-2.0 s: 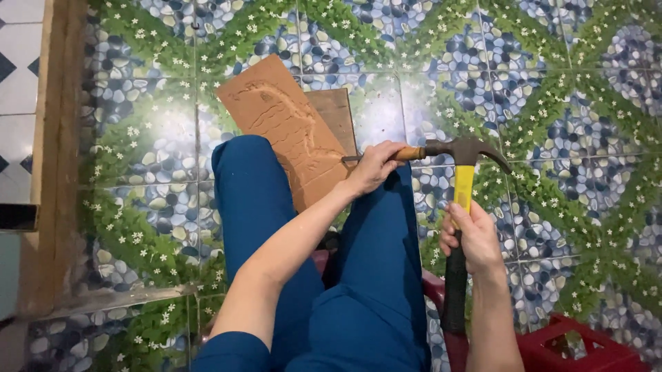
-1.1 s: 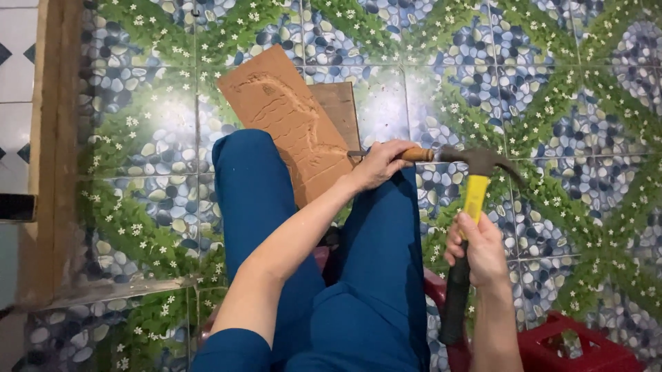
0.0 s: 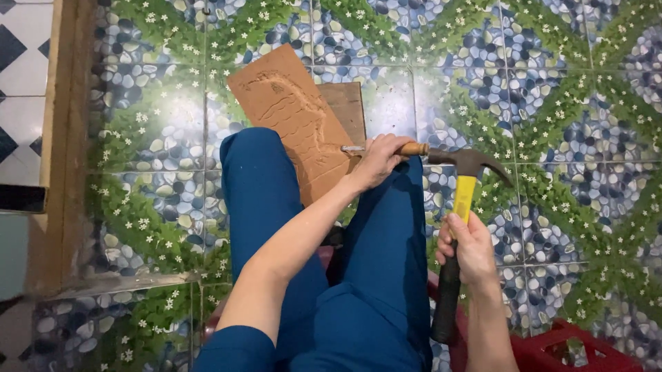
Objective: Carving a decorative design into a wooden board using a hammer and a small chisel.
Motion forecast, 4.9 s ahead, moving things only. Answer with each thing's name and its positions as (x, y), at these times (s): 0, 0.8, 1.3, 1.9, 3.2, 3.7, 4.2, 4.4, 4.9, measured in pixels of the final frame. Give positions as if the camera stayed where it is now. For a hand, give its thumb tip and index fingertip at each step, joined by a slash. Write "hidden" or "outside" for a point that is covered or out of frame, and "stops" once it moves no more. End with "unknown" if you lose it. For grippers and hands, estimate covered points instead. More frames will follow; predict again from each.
claw hammer with yellow and black handle: (461, 212) (452, 210) (456, 210) (453, 207) (455, 206) (460, 205) (458, 206) (461, 202) (451, 202)

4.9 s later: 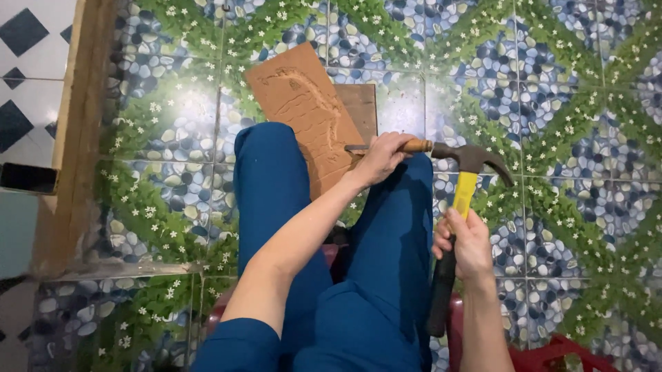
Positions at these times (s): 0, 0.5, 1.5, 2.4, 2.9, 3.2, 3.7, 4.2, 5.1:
claw hammer with yellow and black handle: (461, 206) (461, 194) (446, 99) (428, 94) (421, 53) (420, 48) (425, 42) (418, 53) (410, 35)
small chisel with wooden handle: (389, 147) (379, 127) (369, 109) (350, 94) (353, 96) (354, 97) (352, 94) stops
left hand: (410, 151)/(418, 137) (406, 126)/(406, 109) (389, 110)/(386, 104) (364, 81)/(362, 78) (366, 87)/(366, 87) (368, 87)/(367, 81) (365, 83)/(364, 80) (360, 82)/(358, 81) (358, 82)/(360, 83)
right hand: (451, 208)/(447, 213) (450, 198)/(446, 202) (438, 102)/(439, 116) (419, 96)/(423, 111) (414, 65)/(415, 76) (416, 59)/(418, 68) (417, 53)/(419, 64) (412, 62)/(414, 73) (403, 44)/(406, 55)

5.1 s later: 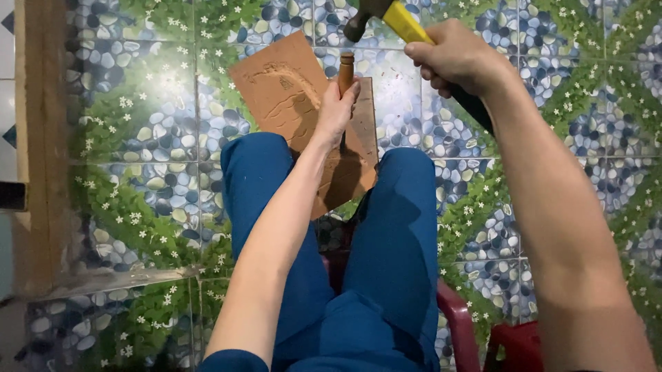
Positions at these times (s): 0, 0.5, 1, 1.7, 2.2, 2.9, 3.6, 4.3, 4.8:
claw hammer with yellow and black handle: (419, 39) (432, 60) (462, 90) (476, 204) (461, 238) (457, 250) (448, 245) (457, 247) (451, 245)
small chisel with wooden handle: (344, 99) (349, 107) (359, 111) (391, 155) (395, 169) (387, 172) (381, 167) stops
left hand: (356, 84)/(357, 84) (366, 92)/(367, 88) (380, 102)/(380, 91) (413, 166)/(415, 148) (407, 177)/(420, 166) (385, 184)/(403, 179) (394, 178)/(400, 173) (398, 179)/(407, 176) (396, 175)/(401, 174)
right hand: (411, 50)/(413, 62) (423, 73)/(425, 84) (451, 101)/(452, 112) (469, 201)/(462, 205) (454, 236)/(445, 240) (445, 254)/(439, 253) (440, 246)/(436, 252) (446, 245)/(441, 252) (441, 243)/(438, 252)

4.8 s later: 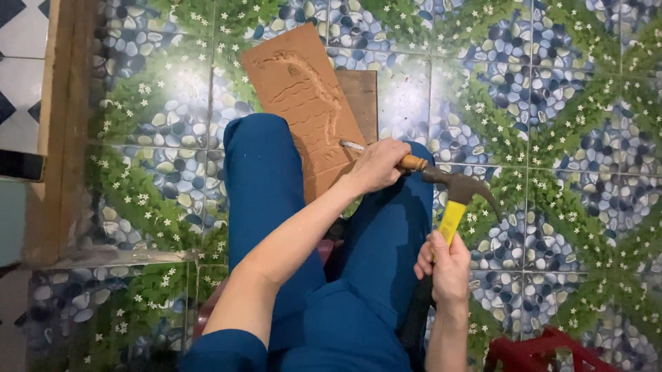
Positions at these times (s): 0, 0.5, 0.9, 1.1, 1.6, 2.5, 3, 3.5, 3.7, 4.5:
claw hammer with yellow and black handle: (446, 235) (451, 236) (454, 238) (445, 238) (455, 238) (445, 239) (456, 240) (449, 239) (450, 240) (430, 240)
small chisel with wooden handle: (385, 155) (383, 155) (383, 156) (382, 155) (381, 157) (379, 155) (379, 157) (382, 157) (382, 157) (372, 145)
left hand: (396, 165)/(401, 164) (396, 166)/(398, 163) (399, 168)/(400, 165) (398, 168)/(397, 164) (400, 170)/(399, 166) (396, 167)/(395, 164) (394, 167)/(398, 166) (403, 173)/(406, 162) (404, 173)/(407, 161) (394, 159)/(397, 149)
right hand: (435, 232)/(432, 241) (440, 235)/(436, 243) (442, 237)/(439, 244) (432, 236)/(430, 244) (443, 236)/(442, 244) (432, 238)/(431, 245) (442, 239)/(441, 247) (435, 238)/(435, 246) (437, 239)/(435, 247) (419, 242)/(418, 247)

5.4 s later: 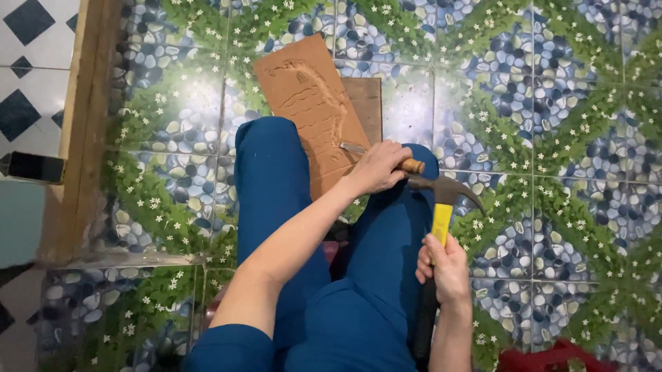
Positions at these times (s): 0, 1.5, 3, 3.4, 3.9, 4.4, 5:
claw hammer with yellow and black handle: (439, 237) (442, 237) (462, 240) (465, 237) (449, 223) (464, 215) (451, 212)
left hand: (401, 171)/(404, 164) (403, 176)/(404, 162) (414, 174)/(409, 168) (417, 172)/(409, 167) (419, 168)/(419, 152) (424, 165)/(425, 146) (427, 164)/(426, 148)
right hand: (428, 236)/(426, 243) (433, 234)/(430, 241) (450, 238)/(450, 247) (454, 235)/(453, 243) (441, 220)/(436, 227) (457, 209)/(452, 216) (444, 209)/(440, 216)

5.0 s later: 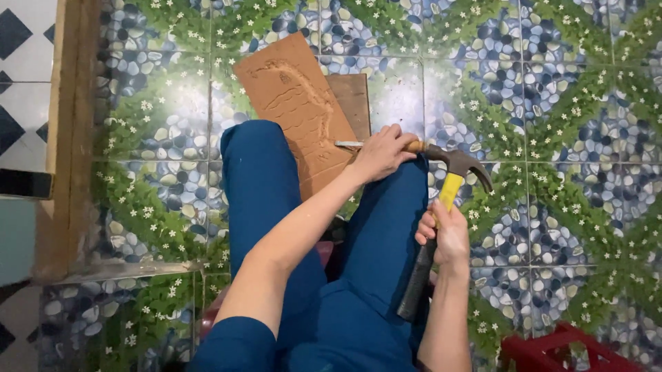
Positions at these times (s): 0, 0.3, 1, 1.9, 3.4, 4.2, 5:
claw hammer with yellow and black handle: (444, 204) (445, 200) (447, 201) (457, 199) (448, 197) (447, 197) (463, 202)
right hand: (437, 200)/(433, 207) (436, 197)/(433, 203) (439, 198)/(435, 205) (447, 197)/(443, 202) (438, 195)/(435, 202) (439, 195)/(434, 201) (454, 200)/(449, 206)

